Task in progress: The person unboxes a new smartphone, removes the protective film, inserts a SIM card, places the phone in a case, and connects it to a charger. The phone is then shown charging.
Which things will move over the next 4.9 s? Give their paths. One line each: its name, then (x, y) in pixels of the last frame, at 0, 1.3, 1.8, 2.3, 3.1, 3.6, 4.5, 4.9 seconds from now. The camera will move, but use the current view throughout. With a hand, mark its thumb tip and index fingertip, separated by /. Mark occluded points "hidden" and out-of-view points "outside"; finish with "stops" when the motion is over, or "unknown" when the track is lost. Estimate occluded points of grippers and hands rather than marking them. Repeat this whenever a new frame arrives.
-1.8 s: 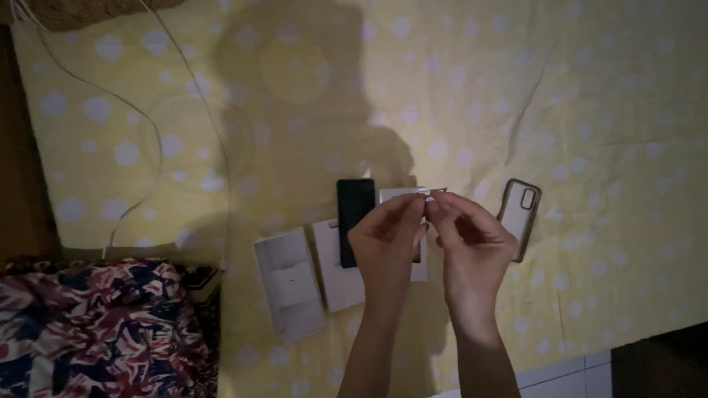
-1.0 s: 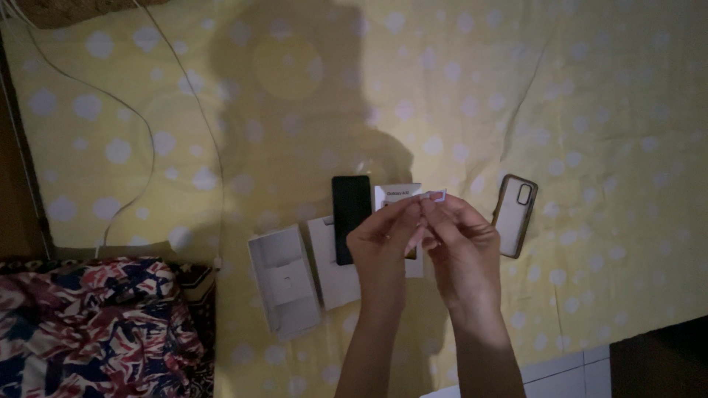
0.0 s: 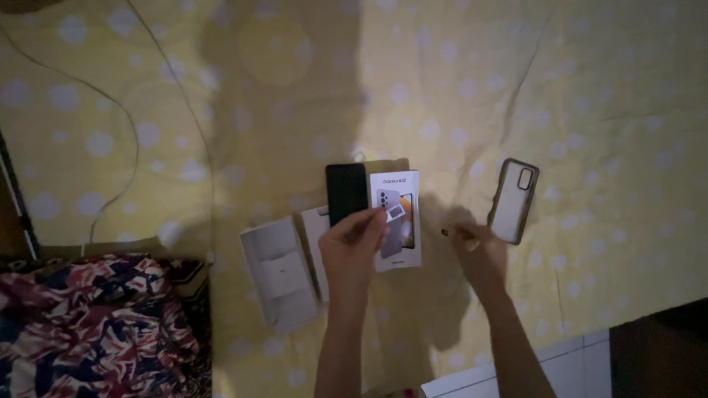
white SIM tray: (394, 212) (409, 211) (412, 215) (415, 224) (415, 221) (415, 219) (424, 211) (421, 209)
small SIM card: (445, 232) (418, 209) (418, 218) (419, 224) (422, 225) (422, 224) hidden hidden
left hand: (380, 216)/(381, 212) (394, 220)/(396, 209) (398, 221)/(401, 213) (401, 226)/(406, 217) (408, 231)/(407, 217) (412, 230)/(409, 219) (357, 213)/(320, 196) (356, 212)/(332, 192)
right hand: (454, 232)/(457, 225) (429, 216)/(429, 202) (431, 217)/(433, 201) (431, 223)/(427, 211) (435, 229)/(434, 210) (434, 224)/(433, 213) (443, 218)/(442, 207) (441, 217)/(439, 205)

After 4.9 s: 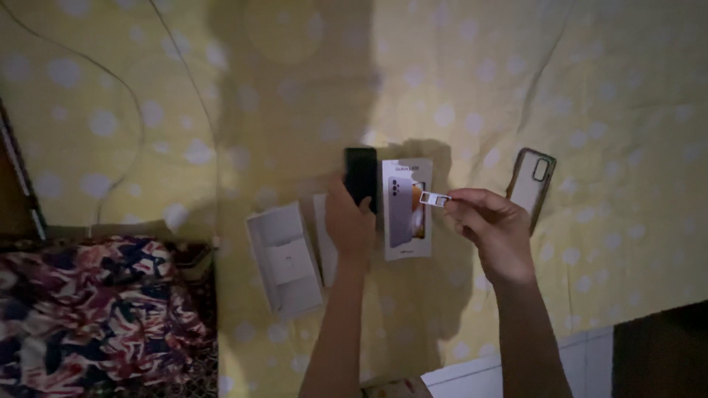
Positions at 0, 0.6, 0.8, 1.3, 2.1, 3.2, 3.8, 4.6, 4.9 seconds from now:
black smartphone: (362, 182) (387, 241) (379, 265) (382, 235) (337, 269) (389, 228) (374, 189) (356, 219) (359, 226)
white SIM tray: (435, 200) (400, 177) (402, 184) (440, 197) (398, 214) (441, 154) (429, 203) (424, 270) (417, 291)
left hand: (368, 200)/(345, 179) (382, 244)/(383, 207) (383, 260)/(391, 222) (354, 239)/(358, 224) (330, 243)/(341, 234) (359, 231)/(355, 212) (346, 204)/(357, 188) (338, 238)/(350, 223) (340, 244)/(349, 228)
right hand: (454, 209)/(453, 197) (412, 172)/(409, 165) (404, 183)/(402, 179) (453, 204)/(451, 199) (409, 224)/(408, 213) (454, 168)/(454, 157) (456, 214)/(452, 205) (448, 293)/(443, 277) (444, 298)/(439, 282)

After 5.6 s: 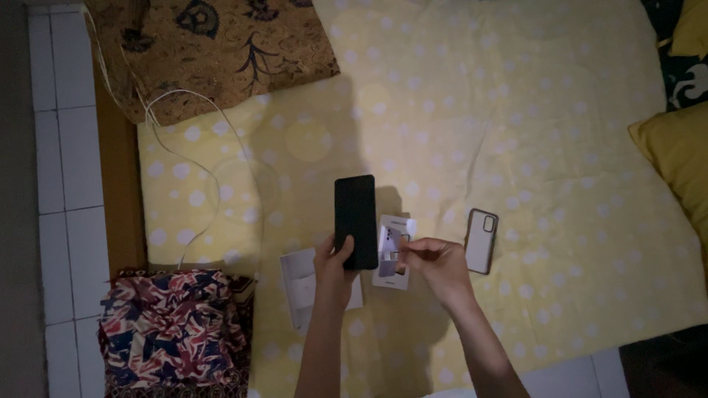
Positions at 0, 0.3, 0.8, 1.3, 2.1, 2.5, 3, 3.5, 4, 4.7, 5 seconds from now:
right hand: (406, 255)/(402, 250) (408, 256)/(406, 250) (409, 256)/(407, 248) (405, 258)/(405, 253) (398, 261)/(397, 255) (398, 262)/(399, 254) (396, 262)/(396, 253) (398, 263)/(395, 255) (389, 268)/(388, 262) (386, 265)/(382, 261) (390, 266)/(386, 256)

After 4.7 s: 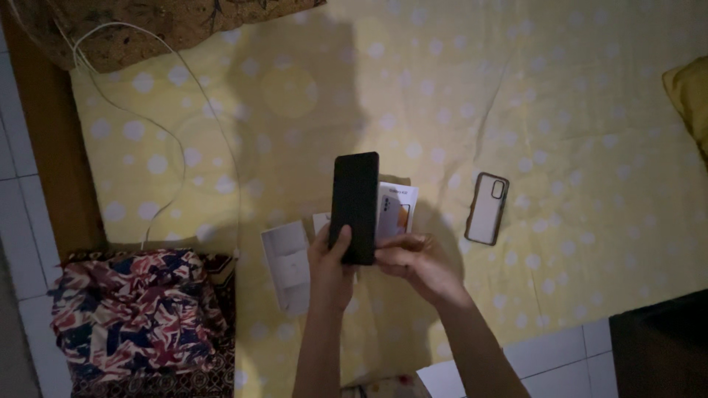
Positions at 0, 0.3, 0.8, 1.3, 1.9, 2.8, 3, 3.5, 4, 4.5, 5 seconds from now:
black smartphone: (355, 208) (356, 211) (363, 241) (364, 223) (338, 231) (357, 226) (356, 224) (361, 224) (371, 222) (389, 226) (400, 219)
translucent phone case with dark rim: (487, 208) (487, 208) (487, 208) (487, 208) (487, 208) (471, 208) (465, 186) (385, 171) (365, 161) (310, 211) (333, 211)
left hand: (345, 228)/(349, 218) (346, 229)/(345, 220) (354, 241)/(345, 240) (327, 229)/(331, 209) (333, 231)/(338, 221) (345, 223)/(353, 212) (343, 220)/(353, 214) (348, 218)/(355, 204) (338, 212)/(353, 200) (288, 207)/(343, 187) (341, 216)/(327, 202)
right hand: (385, 253)/(380, 248) (390, 254)/(385, 241) (381, 253)/(374, 214) (372, 239)/(373, 225) (354, 243)/(355, 229) (472, 231)/(484, 226) (467, 214)/(474, 208) (399, 219)/(405, 209) (387, 225)/(383, 225) (404, 221)/(384, 215) (417, 220)/(405, 208)

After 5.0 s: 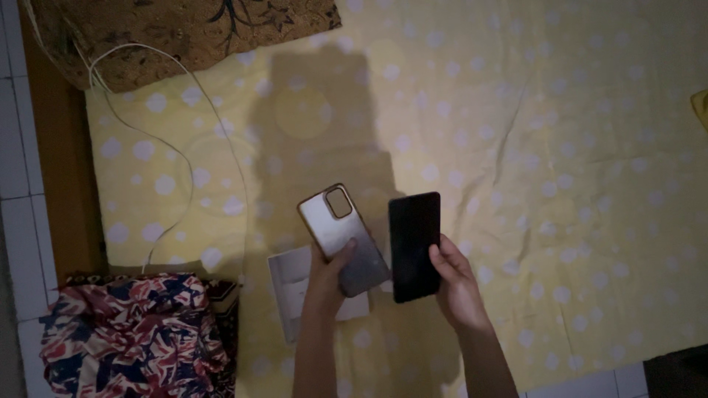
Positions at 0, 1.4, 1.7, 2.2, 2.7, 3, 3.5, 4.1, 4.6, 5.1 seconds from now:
black smartphone: (416, 247) (394, 247) (386, 251) (388, 256) (398, 258) (384, 256) (387, 240) (389, 236) (389, 238) (381, 226)
translucent phone case with dark rim: (343, 240) (385, 201) (372, 207) (370, 208) (374, 208) (366, 203) (380, 185) (385, 184) (388, 237) (380, 226)
left hand: (352, 244)/(337, 229) (403, 257)/(392, 235) (378, 245)/(385, 236) (365, 248)/(378, 237) (374, 252)/(384, 240) (358, 241)/(371, 238) (388, 261)/(381, 232) (386, 292)/(378, 257) (380, 291)/(380, 268) (374, 278)/(370, 255)
right hand: (434, 248)/(420, 234) (411, 251)/(420, 239) (408, 252)/(418, 244) (383, 307)/(418, 237) (401, 307)/(428, 246) (417, 301)/(416, 261) (413, 289)/(415, 267) (408, 289)/(411, 265) (404, 288)/(404, 269) (399, 275)/(398, 258)

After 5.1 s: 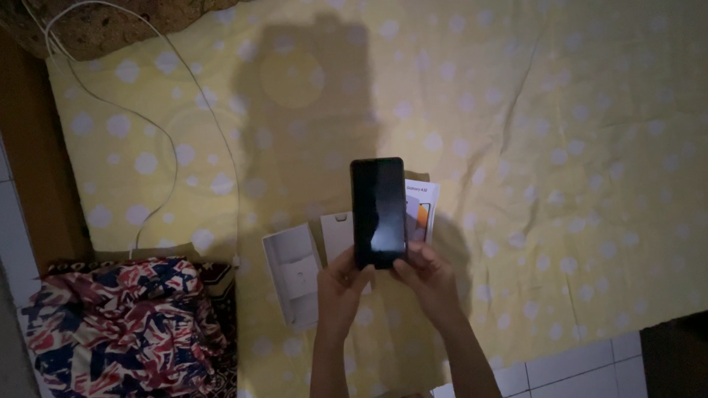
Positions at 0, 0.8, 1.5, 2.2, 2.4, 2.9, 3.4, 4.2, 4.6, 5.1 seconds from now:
black smartphone: (379, 213) (376, 212) (358, 230) (305, 275) (286, 292) (178, 369) outside outside outside outside
translucent phone case with dark rim: (379, 213) (376, 212) (358, 230) (305, 275) (286, 292) (178, 369) outside outside outside outside
white charging cable: (169, 136) (169, 136) (169, 136) (169, 136) (169, 136) (169, 136) (169, 136) (183, 157) (157, 154) (197, 126)
left hand: (373, 268)/(369, 244) (363, 262)/(364, 245) (310, 225)/(367, 218) (254, 264)/(317, 243) (233, 290)/(295, 259) (111, 394)/(159, 346) outside outside outside outside
right hand: (399, 264)/(398, 246) (395, 259)/(397, 247) (384, 279)/(385, 261) (355, 297)/(348, 285) (339, 310)/(335, 296) (251, 356)/(247, 349) (170, 322)/(161, 311) (115, 296)/(156, 275) (107, 275)/(140, 262) (194, 285)/(207, 270)

